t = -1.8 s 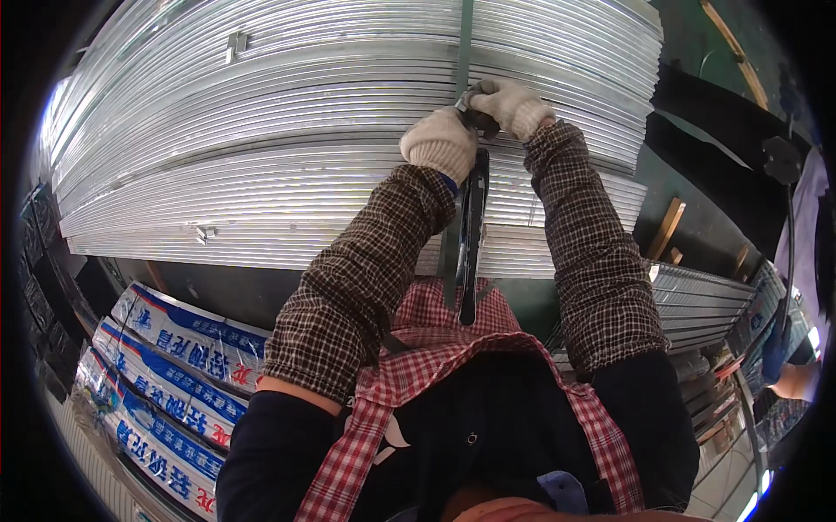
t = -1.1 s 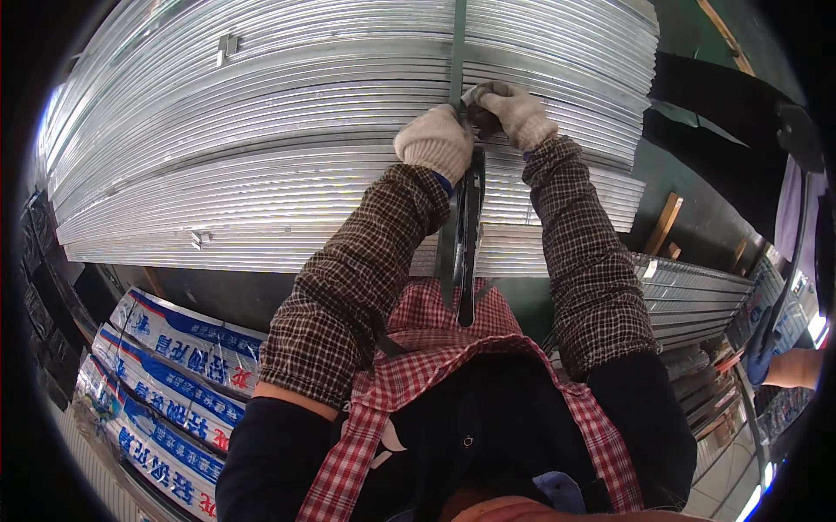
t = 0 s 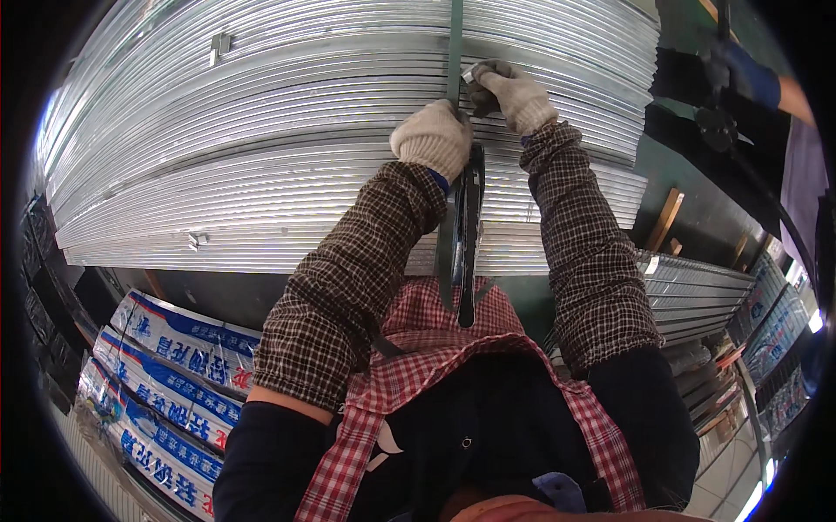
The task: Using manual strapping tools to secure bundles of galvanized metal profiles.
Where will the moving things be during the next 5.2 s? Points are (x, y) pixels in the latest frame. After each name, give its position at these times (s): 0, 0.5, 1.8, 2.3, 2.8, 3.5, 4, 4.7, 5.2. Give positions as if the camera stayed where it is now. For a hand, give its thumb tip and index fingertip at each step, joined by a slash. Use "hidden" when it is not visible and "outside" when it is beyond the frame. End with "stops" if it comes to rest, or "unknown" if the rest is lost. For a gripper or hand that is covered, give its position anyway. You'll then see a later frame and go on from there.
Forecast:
blue and black strap tensioner: (470, 222) (470, 222) (479, 186) (491, 199) (476, 176) (483, 191) (484, 180) stops
long green packing strap: (445, 241) (446, 236) (450, 231) (438, 223) (489, 241) stops
left hand: (467, 112)/(446, 122) (469, 108)/(456, 110) (451, 286)/(455, 272) (417, 266)/(421, 262) (418, 263)/(414, 252) (281, 267)/(282, 275) (282, 274)/(288, 266) (288, 269)/(297, 259) (285, 269)/(296, 261)
right hand: (477, 77)/(474, 74) (464, 81)/(464, 76) (465, 248)/(498, 222) (471, 234)/(491, 221) (480, 229)/(492, 226) (479, 233)/(494, 225) (484, 227)/(496, 220) (481, 227)/(495, 218) (479, 222)/(497, 217)

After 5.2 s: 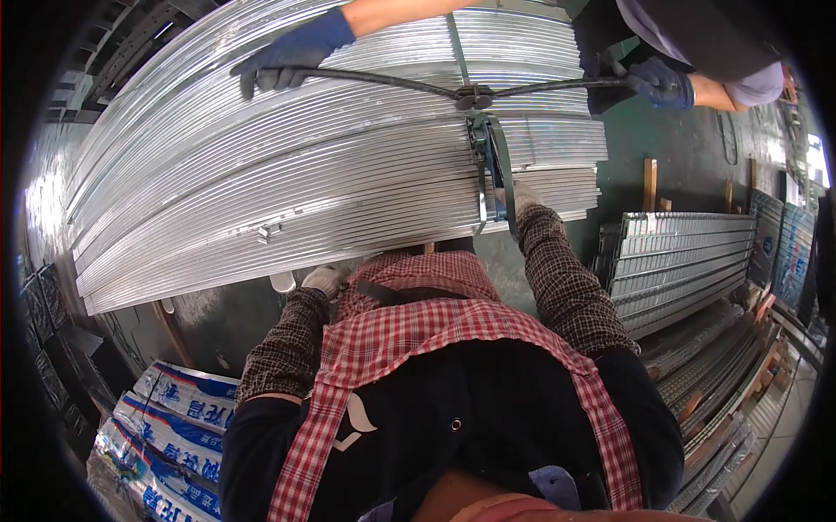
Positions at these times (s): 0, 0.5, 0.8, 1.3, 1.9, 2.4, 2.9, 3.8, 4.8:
long green packing strap: (507, 176) (507, 176) (507, 176) (507, 176) (507, 176) (507, 176) (507, 176) (490, 171) (480, 180)
left hand: (337, 276)/(345, 271) (338, 277)/(342, 273) (341, 277)/(343, 274) (339, 276)/(346, 270) (339, 274)/(345, 267) (342, 275)/(346, 269) (344, 276)/(350, 271) (506, 183)/(500, 207) (497, 199)/(502, 218)
right hand: (494, 192)/(506, 192) (491, 189)/(506, 189) (495, 192)/(505, 189) (496, 193)/(504, 195) (497, 195)/(503, 194) (494, 192)/(502, 192) (494, 191)/(503, 192) (485, 190)/(482, 192) (474, 211)/(474, 192)

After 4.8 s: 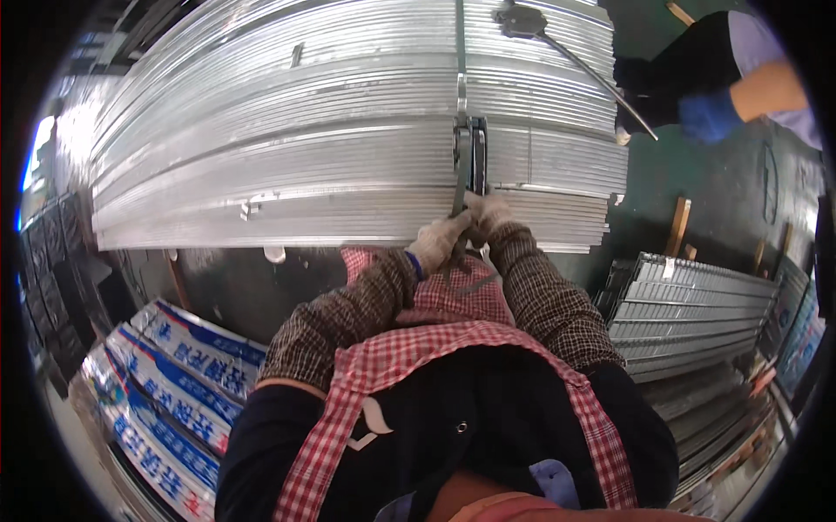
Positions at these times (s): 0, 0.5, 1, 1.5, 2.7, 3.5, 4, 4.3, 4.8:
blue and black strap tensioner: (473, 159) (563, 200) (474, 210) (306, 200) (242, 81) stops
long green packing strap: (460, 193) (481, 267) (417, 261) (285, 284) (442, 420) (209, 343) (143, 339) (82, 400) (122, 333)
left hand: (474, 218)/(479, 240) (498, 240)/(499, 263) (357, 309)/(365, 296) (244, 336)/(242, 319) (108, 250)/(101, 246) (199, 407)/(177, 375) (146, 361)/(145, 356) (143, 320)/(137, 310) (102, 342)/(106, 321)
right hand: (456, 223)/(464, 202) (562, 234)/(565, 229) (427, 308)/(449, 292) (261, 289)/(278, 272) (398, 430)/(404, 428) (201, 378)/(206, 367) (331, 466)/(354, 465) (112, 440)/(98, 447) (123, 350)/(127, 338)

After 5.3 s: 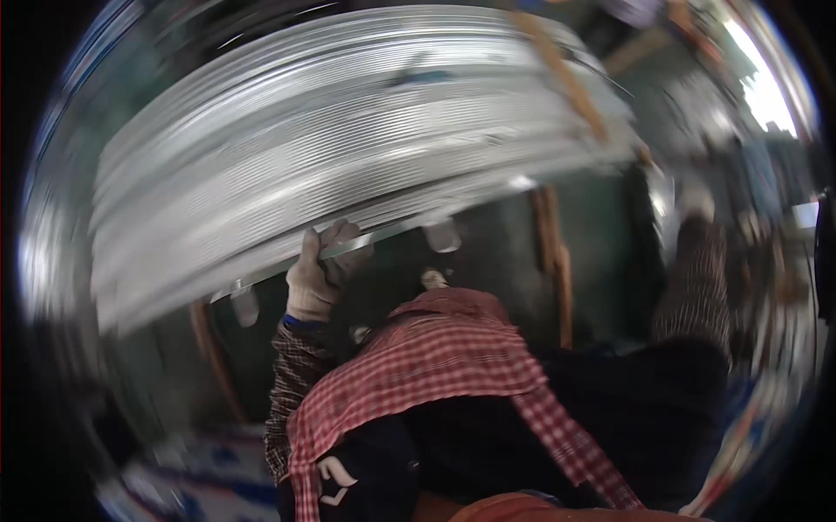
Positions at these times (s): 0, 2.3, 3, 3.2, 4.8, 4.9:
long green packing strap: (405, 227) (124, 312) (254, 157) (260, 146) hidden (41, 249)
left hand: (306, 227)/(343, 227) (130, 377)/(109, 367) (151, 185)/(140, 202) (157, 163)/(145, 176) unknown
right hand: (682, 192)/(682, 192) (165, 296)/(187, 284) (381, 157)/(401, 159) (396, 155)/(421, 166) (104, 70)/(116, 50) (76, 169)/(75, 169)

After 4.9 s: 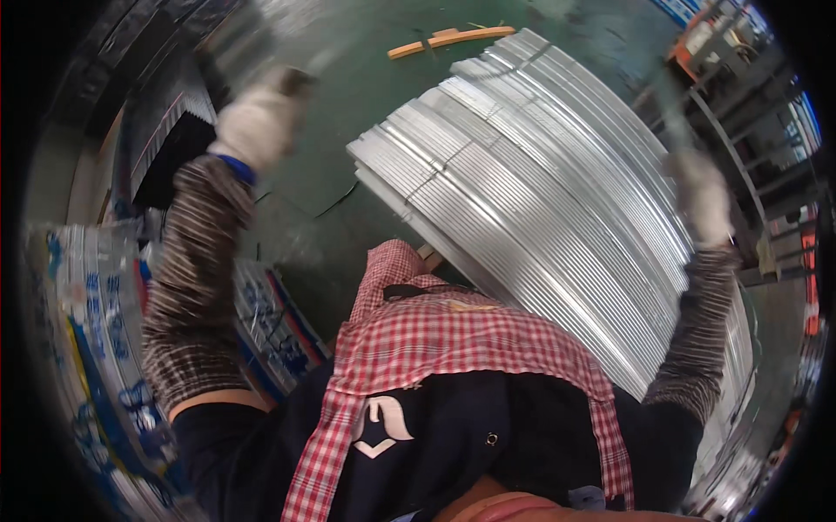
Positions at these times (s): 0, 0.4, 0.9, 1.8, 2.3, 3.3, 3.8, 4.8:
long green packing strap: (522, 63) (551, 125) (399, 6) (638, 3) (594, 56) (566, 122) (542, 100) (667, 203)
left hand: (310, 93)/(307, 83) (519, 173)/(517, 184) (349, 72)/(349, 75) outside (430, 107)/(435, 107) (346, 281)/(345, 283) (361, 241)/(358, 245) (589, 251)/(588, 263)
right hand: (681, 178)/(672, 162) (532, 126)/(524, 145) (711, 96)/(710, 106) (670, 61)/(677, 72) (650, 118)/(655, 128) (591, 186)/(589, 197) (581, 146)/(580, 156) (657, 255)/(648, 262)

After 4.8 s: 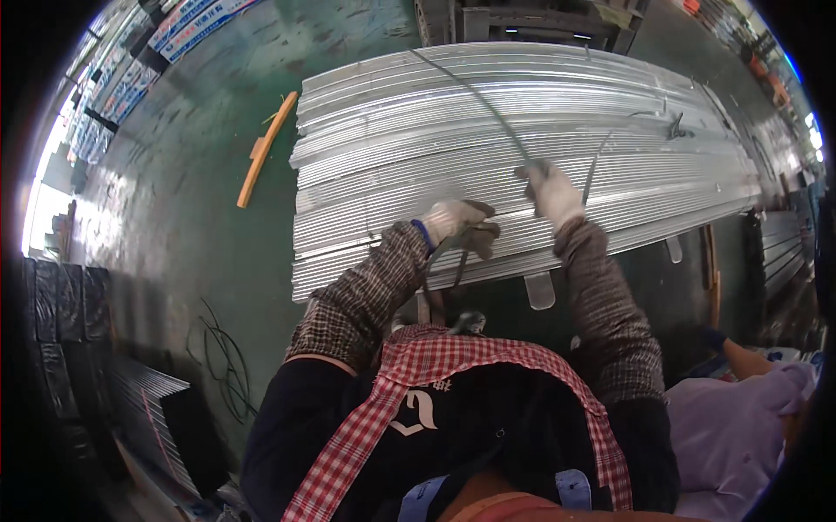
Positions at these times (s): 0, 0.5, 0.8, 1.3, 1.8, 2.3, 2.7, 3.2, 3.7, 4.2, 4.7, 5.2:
blue and black strap tensioner: (677, 129) (677, 129) (677, 129) (677, 129) (677, 129) (677, 129) (677, 129) (677, 129) (677, 129) (677, 129) (677, 129) (472, 137)
long green packing strap: (494, 115) (544, 149) (493, 172) (468, 182) (452, 201) (453, 204) (468, 177) (447, 173) (431, 142) (454, 169) (436, 173) (437, 170)
left hand: (482, 216)/(492, 223) (554, 215)/(533, 207) (480, 150)/(513, 189) (489, 211)/(490, 234) (466, 228)/(482, 255) (469, 250)/(481, 271) (471, 256)/(481, 258) (430, 148)/(449, 160) (443, 152)/(454, 175) (472, 192)/(478, 199) (457, 198)/(461, 201) (452, 195)/(458, 198)
right hand: (528, 165)/(529, 173) (568, 188)/(570, 187) (533, 148)/(525, 138) (512, 219)/(501, 219) (475, 254)/(486, 232) (479, 195)/(464, 204) (482, 147)/(471, 157) (459, 204)/(452, 212) (494, 182)/(492, 198) (457, 145)/(448, 151) (443, 160)/(447, 163) (500, 167)/(508, 170)

